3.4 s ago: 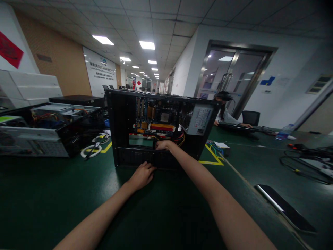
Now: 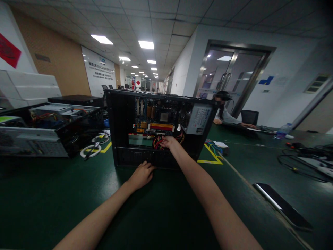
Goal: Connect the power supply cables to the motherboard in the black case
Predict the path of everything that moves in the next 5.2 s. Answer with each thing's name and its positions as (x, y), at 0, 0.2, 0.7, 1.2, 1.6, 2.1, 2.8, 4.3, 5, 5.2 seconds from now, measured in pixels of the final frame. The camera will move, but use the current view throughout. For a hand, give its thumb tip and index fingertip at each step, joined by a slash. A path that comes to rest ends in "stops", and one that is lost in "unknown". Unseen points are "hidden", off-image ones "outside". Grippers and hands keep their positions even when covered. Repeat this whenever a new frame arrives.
multicolored power supply cable bundle: hidden hidden (161, 142) (160, 142) (160, 142) (160, 142) (160, 142) (173, 144) stops

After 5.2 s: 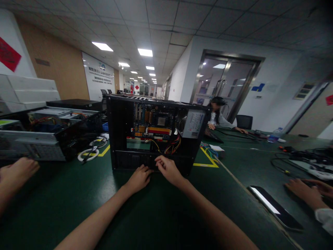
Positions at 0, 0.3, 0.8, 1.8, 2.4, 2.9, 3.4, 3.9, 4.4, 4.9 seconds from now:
multicolored power supply cable bundle: (171, 148) (171, 148) (169, 146) (169, 146) (168, 146) (162, 147) (159, 147) stops
right hand: (159, 164)/(154, 162) (160, 144)/(156, 145) (154, 154)/(154, 151) (154, 157)/(153, 158) (154, 158)/(153, 160) (155, 145)/(153, 146) (160, 145)/(160, 142) (161, 143)/(159, 140) stops

